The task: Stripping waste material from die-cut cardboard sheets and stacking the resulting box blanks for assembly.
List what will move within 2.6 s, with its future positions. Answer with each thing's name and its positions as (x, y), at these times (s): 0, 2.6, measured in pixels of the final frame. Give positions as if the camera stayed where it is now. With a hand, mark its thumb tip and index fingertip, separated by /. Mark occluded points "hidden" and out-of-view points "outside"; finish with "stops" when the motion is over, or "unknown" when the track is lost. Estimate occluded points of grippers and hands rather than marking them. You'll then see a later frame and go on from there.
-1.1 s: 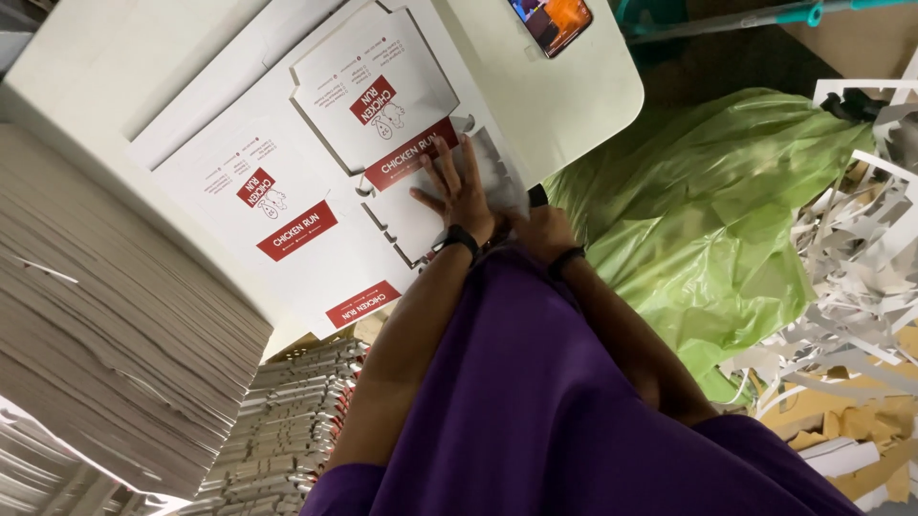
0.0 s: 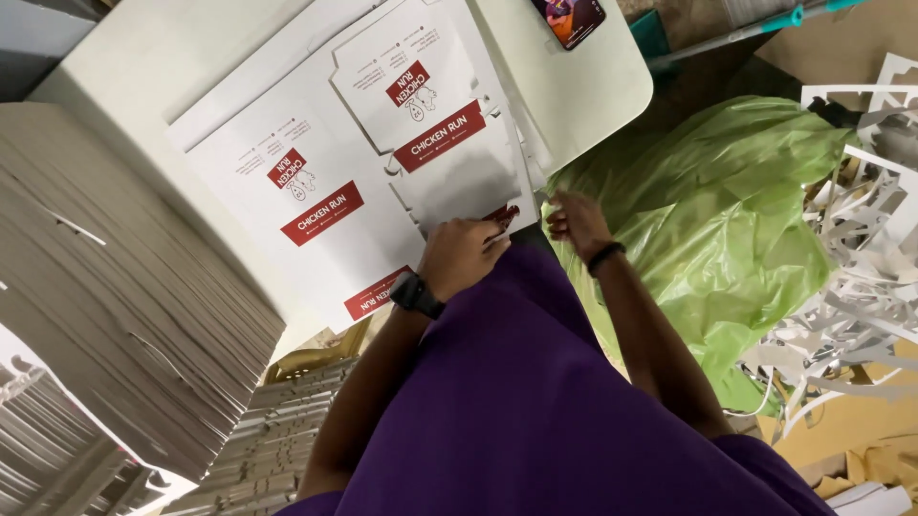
bunch of Chicken Run box blanks: (438, 138) outside
left hand: (509, 235)/(484, 256) outside
right hand: (557, 189)/(551, 202) (455, 180)/(437, 183)

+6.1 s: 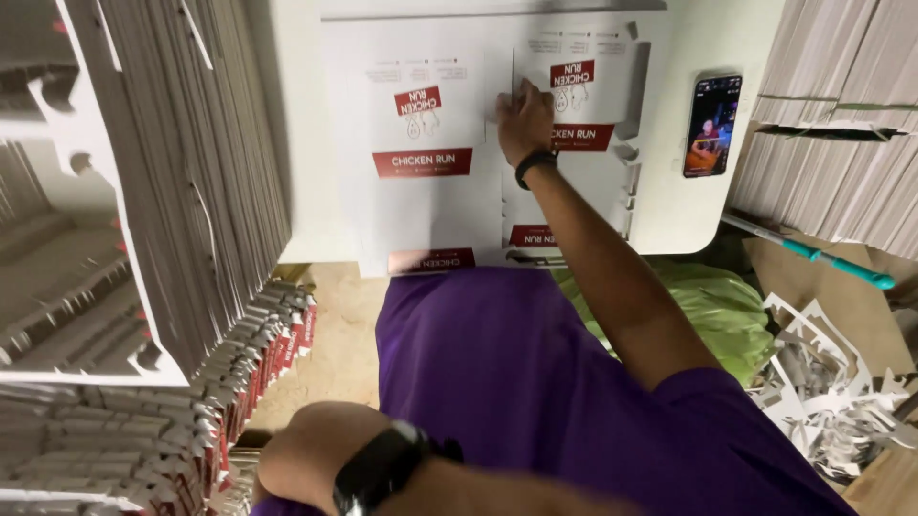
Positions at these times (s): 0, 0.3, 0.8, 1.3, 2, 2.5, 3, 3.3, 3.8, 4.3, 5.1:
white die-cut cardboard waste frame: (502, 151) (501, 134) (518, 120) (493, 123) (509, 95) (467, 114) (468, 130) (468, 132) (494, 150) (487, 154) (482, 139)
bunch of Chicken Run box blanks: (422, 163) (420, 158) (406, 166) (411, 177) (417, 178) (423, 165) (416, 160) (413, 159) (422, 187) (419, 180) (419, 177)
left hand: outside/(720, 459) (474, 152)/(465, 73) (483, 184)/(455, 116) (484, 183)/(465, 83) (477, 188)/(464, 99) (449, 143)/(435, 78) (339, 87)/(317, 71) (332, 97)/(316, 86) (348, 104)/(328, 99) (344, 113)/(321, 117) (324, 70)/(324, 115)
right hand: (506, 92)/(520, 79) (495, 72)/(507, 88) (468, 99)/(479, 108) (496, 70)/(474, 101) (511, 69)/(495, 143) (466, 59)/(457, 76) (455, 47)/(449, 83) (456, 47)/(452, 77) (408, 97)/(419, 114) (342, 119)/(366, 141) (343, 95)/(364, 143)

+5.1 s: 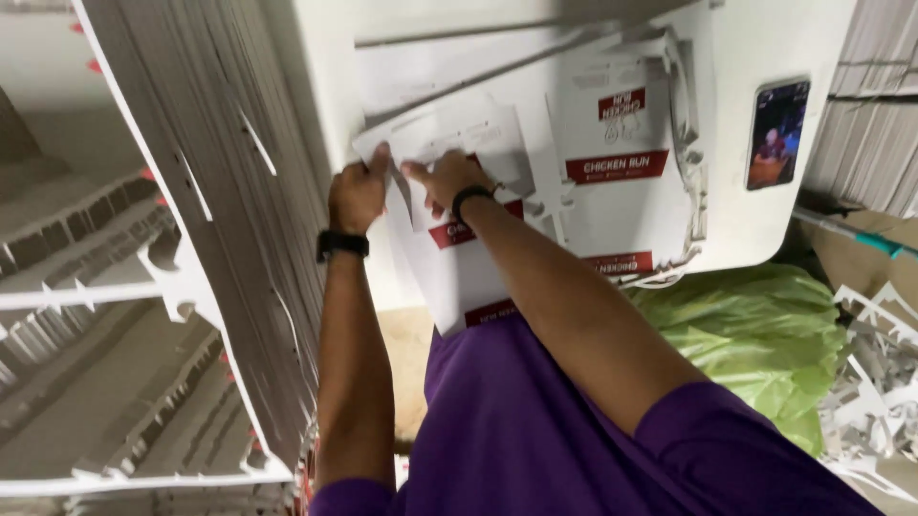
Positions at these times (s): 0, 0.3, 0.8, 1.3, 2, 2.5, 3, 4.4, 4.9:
white die-cut cardboard waste frame: (545, 189) (547, 190) (547, 200) (527, 214) (534, 193) (562, 196) (550, 191) (564, 189) (556, 185)
bunch of Chicken Run box blanks: (476, 222) (477, 227) (478, 227) (474, 237) (482, 224) (485, 243) (490, 236) (493, 245) (479, 234)
left hand: (384, 143)/(383, 181) (411, 189)/(408, 198) (410, 205)/(412, 197) (384, 227)/(420, 252) (397, 283)/(426, 300) (459, 309)/(441, 307) (457, 295)/(441, 301) (439, 313)/(438, 318) (488, 300)/(489, 300)
right hand: (405, 166)/(428, 208) (415, 169)/(430, 188) (433, 257)/(456, 272) (433, 269)/(456, 278) (426, 258)/(459, 266) (440, 266)/(459, 273) (468, 322)/(490, 315) (468, 323)/(487, 317) (489, 304)/(509, 300)

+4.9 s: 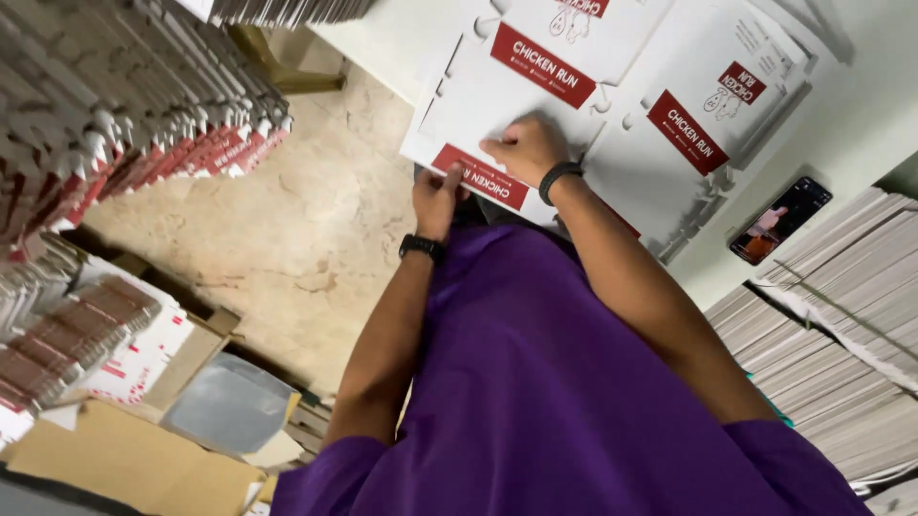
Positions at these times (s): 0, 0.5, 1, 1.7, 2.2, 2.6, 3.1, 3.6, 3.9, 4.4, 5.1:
white die-cut cardboard waste frame: (620, 103) (621, 97) (621, 92) (618, 92) (615, 91) (617, 104) (612, 115) (585, 117) (590, 113) (610, 105) (591, 106)
bunch of Chicken Run box blanks: (542, 66) (541, 63) (541, 50) (539, 55) (538, 53) (542, 61) (544, 61) (521, 69) (532, 69) (520, 73) (551, 64)
left hand: (464, 163)/(458, 170) (478, 166)/(470, 186) (479, 199)/(477, 208) (440, 155)/(422, 158) (436, 160)/(415, 158) (432, 140)/(409, 164) (428, 150)/(409, 160) (407, 148)/(391, 160) (415, 153)/(399, 162) (462, 169)/(433, 174) (513, 167)/(516, 136)
right hand: (484, 148)/(500, 165) (481, 187)/(500, 192) (477, 174)/(493, 179) (425, 148)/(455, 170) (423, 137)/(456, 161) (424, 116)/(450, 158) (434, 112)/(460, 144) (444, 137)/(455, 145) (464, 135)/(468, 151) (444, 140)/(448, 145) (545, 227)/(514, 240)

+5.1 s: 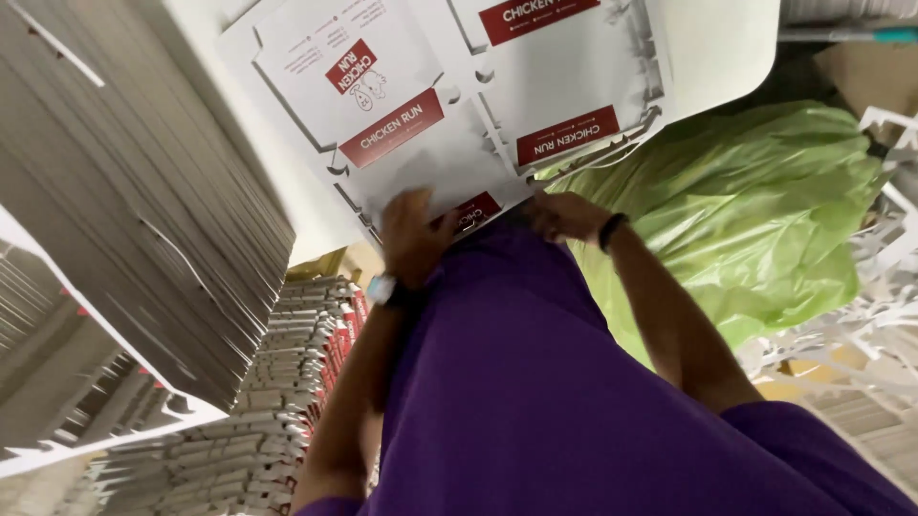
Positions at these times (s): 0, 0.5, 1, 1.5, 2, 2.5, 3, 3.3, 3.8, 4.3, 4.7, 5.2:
white die-cut cardboard waste frame: (462, 75) (456, 83) (454, 78) (471, 72) (475, 58) (473, 67) (465, 60) (464, 73) (487, 77) (498, 68) stops
left hand: (457, 205)/(432, 189) (494, 206)/(463, 112) (484, 197)/(466, 109) (488, 195)/(478, 108) (492, 199)/(473, 108) (366, 175)/(335, 128) (345, 158)/(331, 142) (337, 173)/(320, 137) (360, 174)/(345, 107) (360, 153)/(350, 84) (344, 137)/(346, 73) (333, 128)/(339, 75)
right hand: (538, 186)/(532, 216) (523, 174)/(504, 206) (517, 183)/(514, 222) (524, 185)/(517, 209) (532, 186)/(541, 237) (530, 176)/(534, 225) (544, 207)/(552, 214) (625, 44)/(630, 19) (664, 3)/outside outside outside outside

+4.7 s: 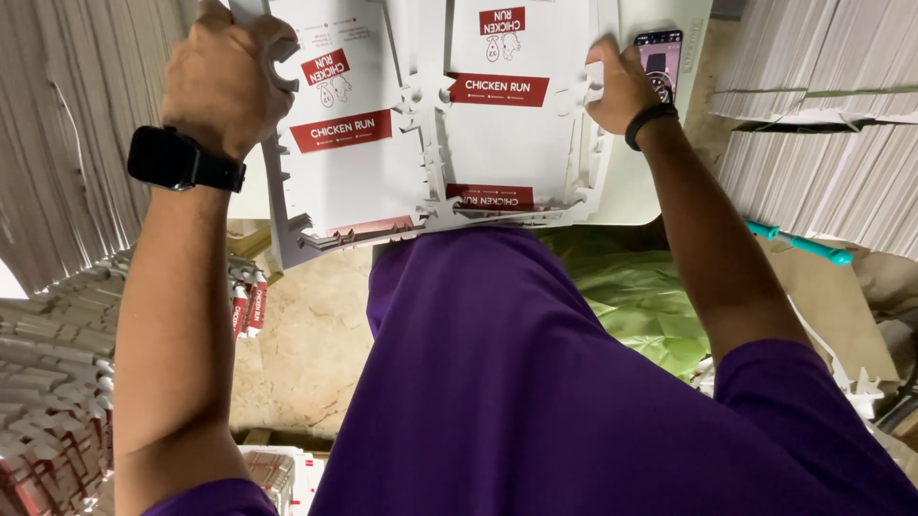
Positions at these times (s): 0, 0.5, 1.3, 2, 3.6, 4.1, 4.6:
white die-cut cardboard waste frame: (427, 100) (428, 100) (419, 90) (416, 87) (132, 93) outside outside
left hand: (269, 85)/(291, 37) (265, 78)/(290, 40) (253, 72)/(284, 42) (251, 66)/(278, 28) outside outside outside
right hand: (596, 109)/(590, 62) (591, 116)/(579, 76) (567, 120)/(569, 77) (580, 118)/(564, 80) unknown

